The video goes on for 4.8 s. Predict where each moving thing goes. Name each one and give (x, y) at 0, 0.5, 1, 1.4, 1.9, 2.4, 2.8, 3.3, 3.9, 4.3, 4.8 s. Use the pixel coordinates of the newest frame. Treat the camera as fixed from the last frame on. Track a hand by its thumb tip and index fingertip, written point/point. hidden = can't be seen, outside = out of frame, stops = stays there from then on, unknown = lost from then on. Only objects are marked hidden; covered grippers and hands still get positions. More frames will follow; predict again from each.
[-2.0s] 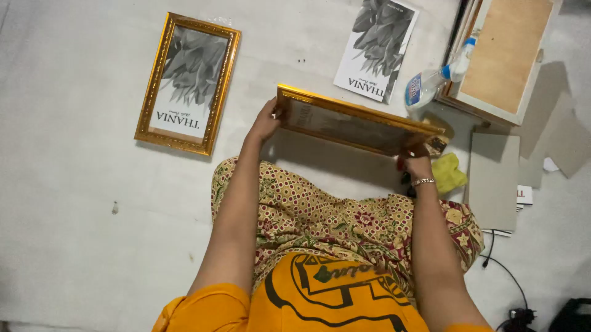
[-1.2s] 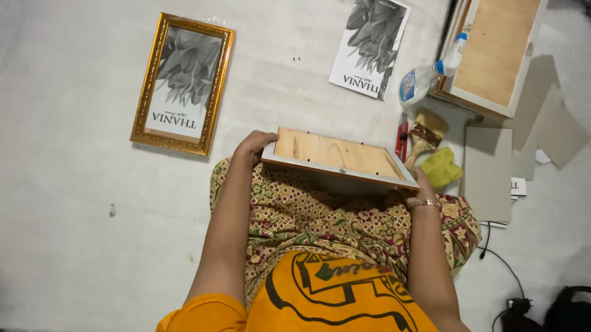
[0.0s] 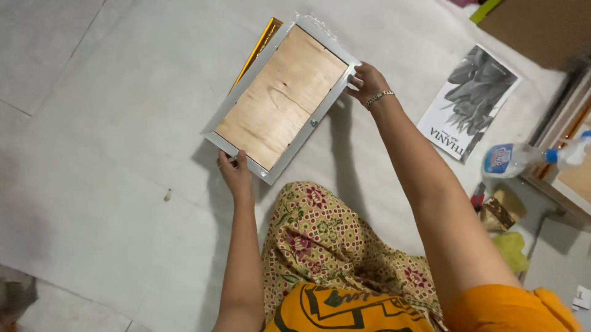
gold picture frame with streaked wooden back: (282, 97) (269, 93) (266, 92) (293, 108) stops
gold picture frame with red tulip print: (578, 168) (578, 168) (578, 168) (578, 168) (578, 168) outside outside outside (406, 171) (399, 175) (420, 168)
left hand: (243, 151)/(224, 147) (239, 148)/(221, 149) (234, 144)/(205, 153) (334, 152)/(321, 127) (416, 181)/(426, 164) (528, 186)/(512, 164) (546, 176)/(519, 170) outside/(565, 193) (412, 213)/(383, 214) (427, 217)/(397, 218) (439, 203)/(426, 211)
right hand: (356, 65)/(359, 62) (338, 55)/(338, 51) (350, 104)/(351, 98) (407, 189)/(402, 184) (586, 212)/(587, 206) (575, 191)/(574, 192) outside/(588, 200) outside (446, 194)/(445, 200) (440, 198)/(438, 192) (439, 219)/(447, 201)

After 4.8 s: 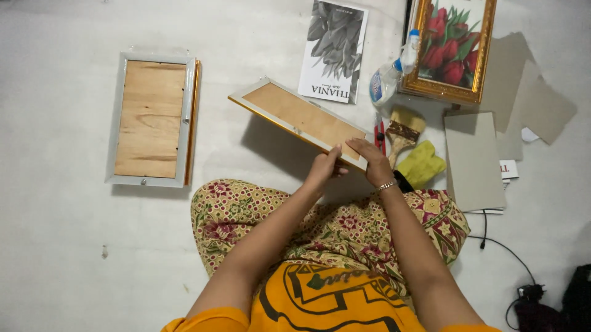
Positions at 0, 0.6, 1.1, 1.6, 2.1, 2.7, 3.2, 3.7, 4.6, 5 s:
gold picture frame with red tulip print: (303, 124) (325, 136) (314, 149) (310, 139) (310, 140) (315, 133) stops
wooden-handled paintbrush: (402, 136) (402, 136) (402, 136) (402, 136) (402, 136) (402, 136) (404, 132) (412, 129) (411, 132) (368, 134)
left hand: (338, 147)/(339, 158) (251, 117)/(235, 116) (263, 141)/(261, 145) (257, 138)/(249, 136) (256, 143)/(248, 137) (259, 135)/(238, 128) (255, 135)/(236, 128) (262, 136)/(237, 126) stops
right hand: (348, 161)/(348, 142) (389, 134)/(386, 130) (371, 137)/(373, 145) (358, 150)/(372, 134) (372, 144)/(373, 139) (373, 151)/(390, 138) (390, 153)/(402, 145) (407, 149)/(419, 147) (404, 131)/(408, 120) (362, 147)/(359, 138)

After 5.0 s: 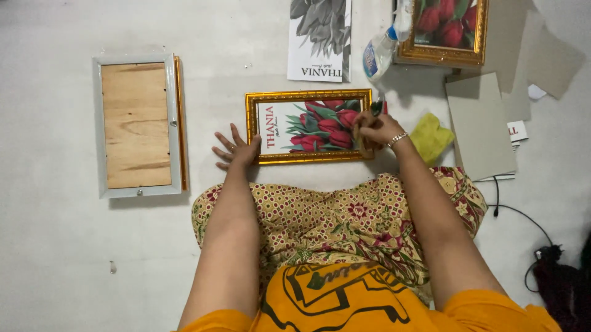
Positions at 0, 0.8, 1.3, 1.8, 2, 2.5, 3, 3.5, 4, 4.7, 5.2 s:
wooden-handled paintbrush: (366, 123) (372, 75) (359, 130) (267, 132) (272, 134) (260, 89) (250, 98) (346, 103) (269, 123) (368, 114) (369, 106)
left hand: (258, 133)/(230, 125) (259, 136)/(230, 127) (256, 131)/(232, 126) (243, 130)/(232, 128) stops
right hand: (362, 136)/(358, 126) (365, 82)/(368, 55) (360, 147)/(360, 131) (264, 144)/(274, 137) (271, 141)/(280, 134) (260, 96)/(270, 93) (260, 103)/(253, 93) (361, 111)/(360, 97) (279, 127)/(273, 117) (380, 110)/(375, 104) (372, 109)/(382, 106)

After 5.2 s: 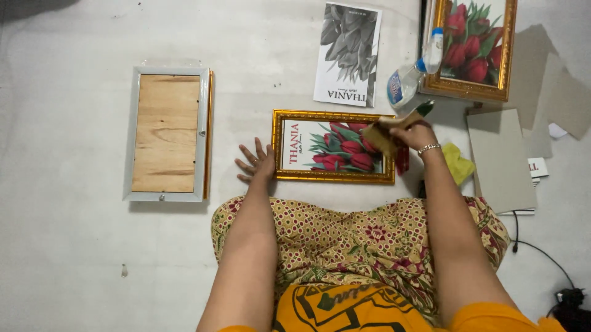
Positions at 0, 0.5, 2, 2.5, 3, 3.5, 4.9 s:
wooden-handled paintbrush: (390, 131) (350, 150) (323, 109) (322, 95) (302, 103) (296, 127) (296, 137)
right hand: (392, 134)/(402, 132) (355, 156)/(358, 144) (318, 112)/(326, 106) (318, 100)/(322, 93) (296, 109)/(308, 106) (294, 128)/(302, 128) (292, 138)/(298, 121)

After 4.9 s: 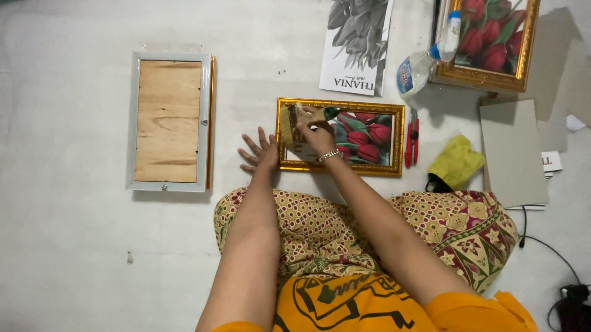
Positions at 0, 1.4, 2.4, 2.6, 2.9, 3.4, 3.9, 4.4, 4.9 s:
wooden-handled paintbrush: (302, 123) (402, 143) (410, 143) (378, 134) (302, 132) (408, 131) (303, 119) (397, 119) (394, 154)
right hand: (297, 124)/(303, 107) (394, 144)/(401, 141) (404, 147)/(414, 149) (375, 137)/(382, 121) (295, 136)/(302, 118) (403, 130)/(412, 125) (295, 119)/(303, 103) (394, 116)/(401, 119) (389, 156)/(397, 150)

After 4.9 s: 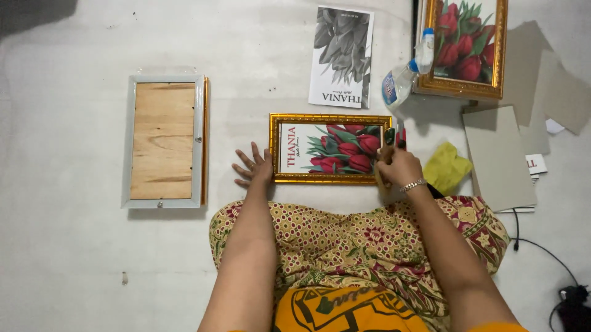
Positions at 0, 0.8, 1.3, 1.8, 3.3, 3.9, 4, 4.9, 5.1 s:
wooden-handled paintbrush: (385, 163) (364, 157) (336, 148) (324, 122) (284, 148) (287, 151) (285, 142) (363, 116) (389, 129)
right hand: (380, 165)/(387, 159) (367, 161)/(357, 153) (336, 155)/(328, 143) (315, 130)/(323, 120) (283, 153)/(283, 150) (283, 161)/(290, 159) (281, 143)/(276, 135) (363, 114)/(367, 105) (386, 127)/(393, 117)

